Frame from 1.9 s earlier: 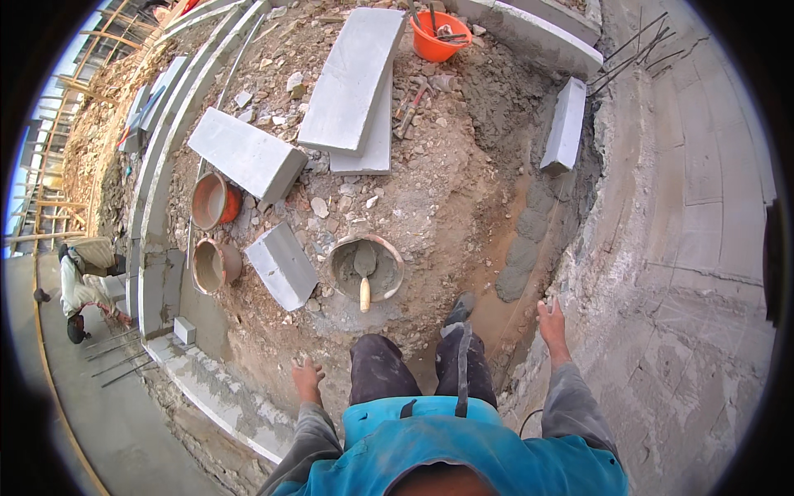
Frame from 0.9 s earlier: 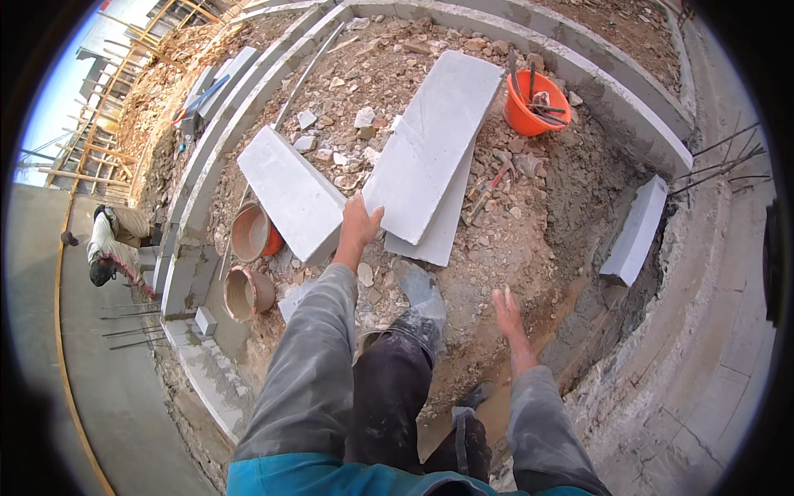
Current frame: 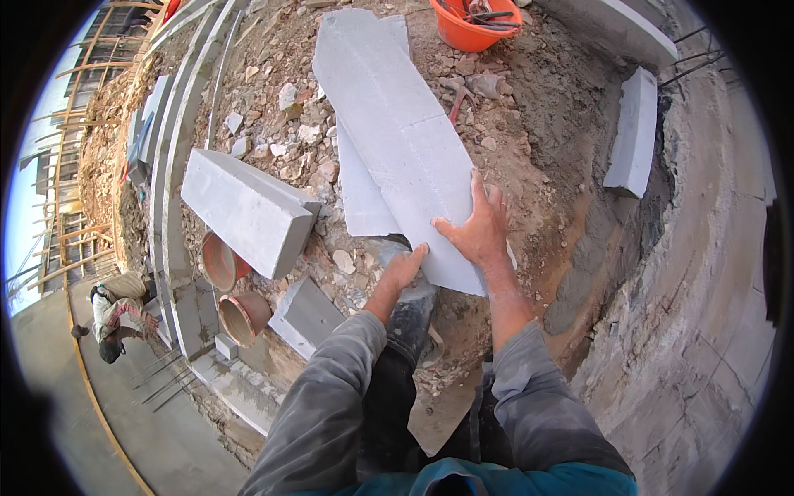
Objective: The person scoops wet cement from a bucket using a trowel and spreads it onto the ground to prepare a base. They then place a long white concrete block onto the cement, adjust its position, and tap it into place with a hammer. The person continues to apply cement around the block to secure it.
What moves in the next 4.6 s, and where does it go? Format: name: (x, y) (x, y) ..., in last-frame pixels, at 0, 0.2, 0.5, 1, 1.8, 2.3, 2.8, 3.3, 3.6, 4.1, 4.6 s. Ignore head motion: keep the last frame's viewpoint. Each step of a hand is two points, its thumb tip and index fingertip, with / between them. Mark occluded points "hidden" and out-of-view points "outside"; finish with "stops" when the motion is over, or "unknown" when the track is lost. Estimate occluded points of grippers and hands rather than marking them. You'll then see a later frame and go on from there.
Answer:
long white concrete block: (399, 149) (390, 145) (381, 169) (433, 242) (586, 360) (587, 291) (587, 266) (587, 258) (586, 256) (580, 253) (590, 252)
left hand: (420, 243)/(409, 251) (370, 199)/(343, 156) (334, 143)/(392, 121) (393, 208)/(450, 185) (593, 356)/(613, 367) (598, 282)/(612, 294) (602, 257)/(612, 269) (599, 246)/(613, 262) (597, 248)/(617, 258) (635, 172)/(633, 146) (632, 177)/(632, 153)
right hand: (438, 222)/(477, 172) (412, 244)/(448, 185) (394, 257)/(429, 199) (450, 325)/(487, 271) (543, 425)/(582, 412) (561, 347)/(592, 336) (565, 318)/(592, 307) (566, 308)/(594, 297) (565, 307)/(591, 295) stops

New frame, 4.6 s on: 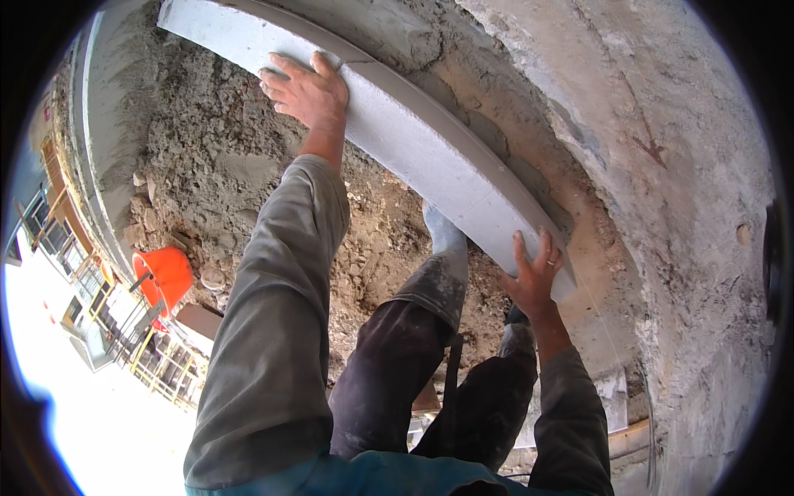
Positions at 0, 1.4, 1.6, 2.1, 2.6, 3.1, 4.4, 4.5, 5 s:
long white concrete block: (457, 167) (466, 177) (465, 175) (465, 169) (469, 168) (462, 168) (451, 159) (450, 159) (478, 174)
left hand: (321, 54)/(271, 58) (322, 47)/(275, 53) (325, 46)/(277, 50) (311, 54)/(274, 59) (306, 63)/(273, 64) (338, 80)/(293, 99) (351, 85)/(344, 98) (353, 85)/(342, 99) (395, 158)/(351, 160)
right hand: (506, 271)/(518, 235) (574, 285)/(560, 277) (575, 282)/(559, 275) (575, 281)/(561, 276) (575, 283)/(561, 279) (579, 251)/(586, 236) (425, 80)/(436, 93) (441, 79)/(447, 87) (608, 299)/(612, 291)

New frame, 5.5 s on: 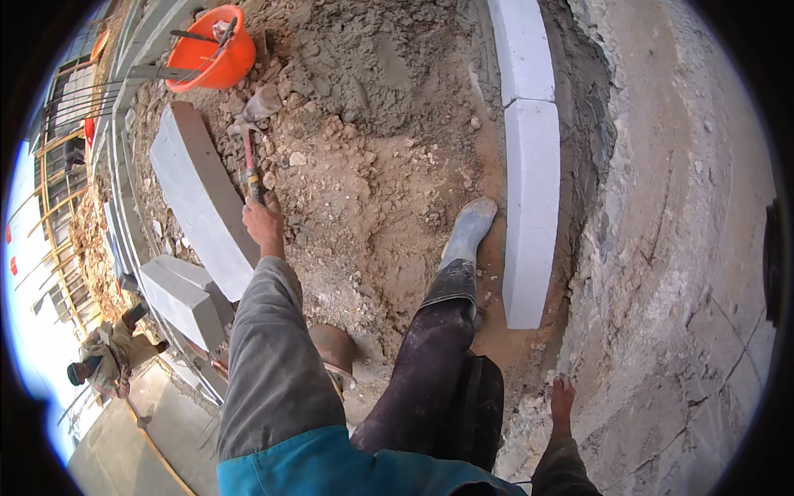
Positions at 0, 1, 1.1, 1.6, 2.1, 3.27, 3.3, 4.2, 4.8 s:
long white concrete block: (531, 213) (531, 213) (531, 213) (520, 231) (517, 225) (518, 227) (517, 227) (521, 231) (529, 183)
red-handled claw hammer: (251, 167) (529, 363) (526, 392) (501, 349) (553, 352) (549, 313) (549, 313) (554, 286) (572, 184)
left hand: (276, 198)/(256, 196) (442, 361)/(444, 341) (474, 331)/(479, 302) (524, 213)/(536, 161) (521, 213)/(533, 161) (519, 216)/(533, 162) (519, 218)/(532, 163) (521, 227)/(538, 175) (530, 235)/(533, 183)
right hand: (554, 378)/(557, 372) (482, 342)/(480, 331) (492, 367)/(492, 361) (490, 339)/(487, 332) (527, 345)/(538, 338) (533, 304)/(538, 293) (534, 303)/(538, 293) (538, 280)/(542, 269) (565, 182)/(571, 172)

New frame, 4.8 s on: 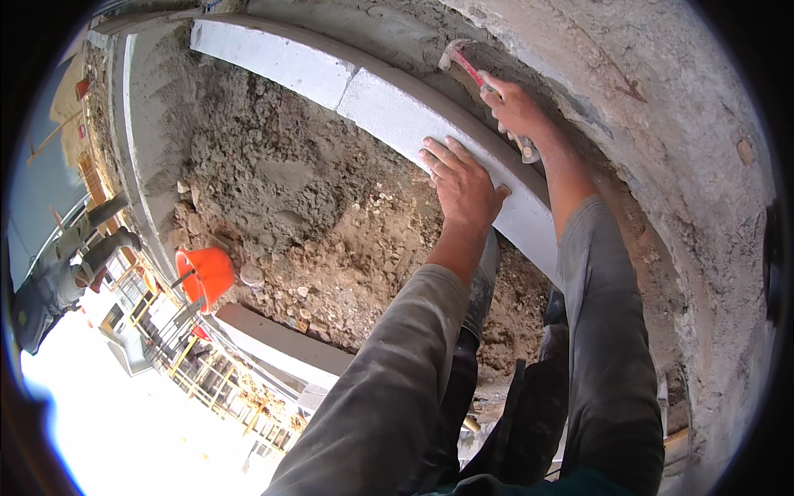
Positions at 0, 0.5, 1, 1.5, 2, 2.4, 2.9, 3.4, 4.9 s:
long white concrete block: (457, 139) (446, 136) (483, 161) (456, 152) (484, 167) (480, 179) (461, 163) (451, 155) (481, 177)
red-handled claw hammer: (486, 91) (460, 87) (582, 192) (377, 152) (383, 104) (361, 101) (354, 78) (360, 70) (563, 350)
left hand: (507, 187)/(448, 144) (509, 194)/(453, 144) (499, 191)/(443, 139) (506, 177)/(479, 141) (502, 173)/(489, 153) (453, 160)/(427, 137) (344, 92)/(342, 105) (348, 91)/(344, 107) (342, 101)/(325, 108)
right hand: (483, 95)/(484, 73) (454, 90)/(454, 74) (583, 207)/(585, 180) (450, 169)/(409, 141) (422, 125)/(380, 108) (397, 122)/(360, 100) (395, 97)/(360, 76) (396, 92)/(365, 70) (561, 353)/(575, 342)

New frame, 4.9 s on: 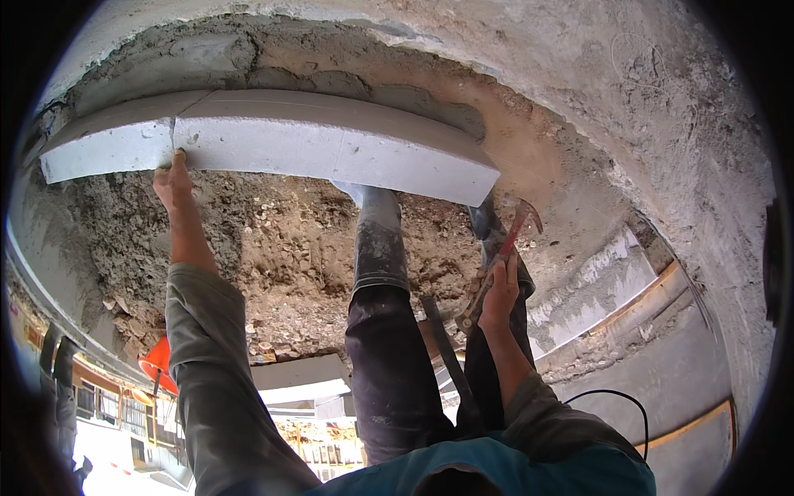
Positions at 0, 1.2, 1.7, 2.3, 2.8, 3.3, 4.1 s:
long white concrete block: (335, 143) (338, 145) (308, 132) (323, 124) (350, 136) (335, 121) (335, 121)
red-handled claw hammer: (500, 258) (481, 115) (306, 81) (271, 80) (295, 168) (578, 273) (372, 279)
left hand: (181, 151)/(172, 164) (305, 150)/(231, 134) (321, 149)/(244, 133) (327, 143)/(252, 131) (312, 139)/(261, 129) (354, 388)/(347, 386) (176, 379)/(174, 376)
right hand: (499, 262)/(509, 244) (480, 122)/(476, 103) (314, 83)/(307, 63) (278, 93)/(260, 67) (331, 187)/(295, 154) (580, 290)/(583, 276) (383, 291)/(387, 285)

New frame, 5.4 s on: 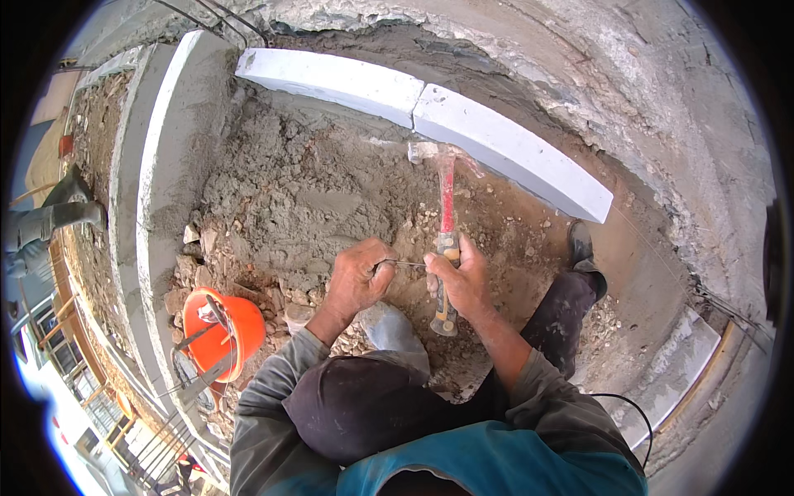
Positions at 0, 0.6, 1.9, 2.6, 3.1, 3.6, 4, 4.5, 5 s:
red-handled claw hammer: (447, 229) (496, 190) (453, 156) (453, 158) (455, 160) (448, 155) (440, 148) (452, 148) (413, 253)
metal nail: (407, 263) (413, 92) (434, 108) (437, 108) (437, 108) (437, 108) hidden hidden hidden
left hand: (386, 267)/(389, 263) (426, 94)/(424, 90) (436, 107)/(439, 100) (426, 116)/(397, 94) (425, 118)/(398, 96) (427, 117)/(398, 94) (426, 117)/(398, 94) (424, 119)/(399, 94) (410, 236)/(419, 238)
right hand: (427, 255)/(434, 246) (481, 203)/(487, 199) (443, 164)/(452, 160) (436, 164)/(448, 160) (434, 162)/(439, 164) (431, 160)/(436, 162) (432, 156)/(443, 154) (445, 160)/(457, 151) (420, 289)/(411, 248)

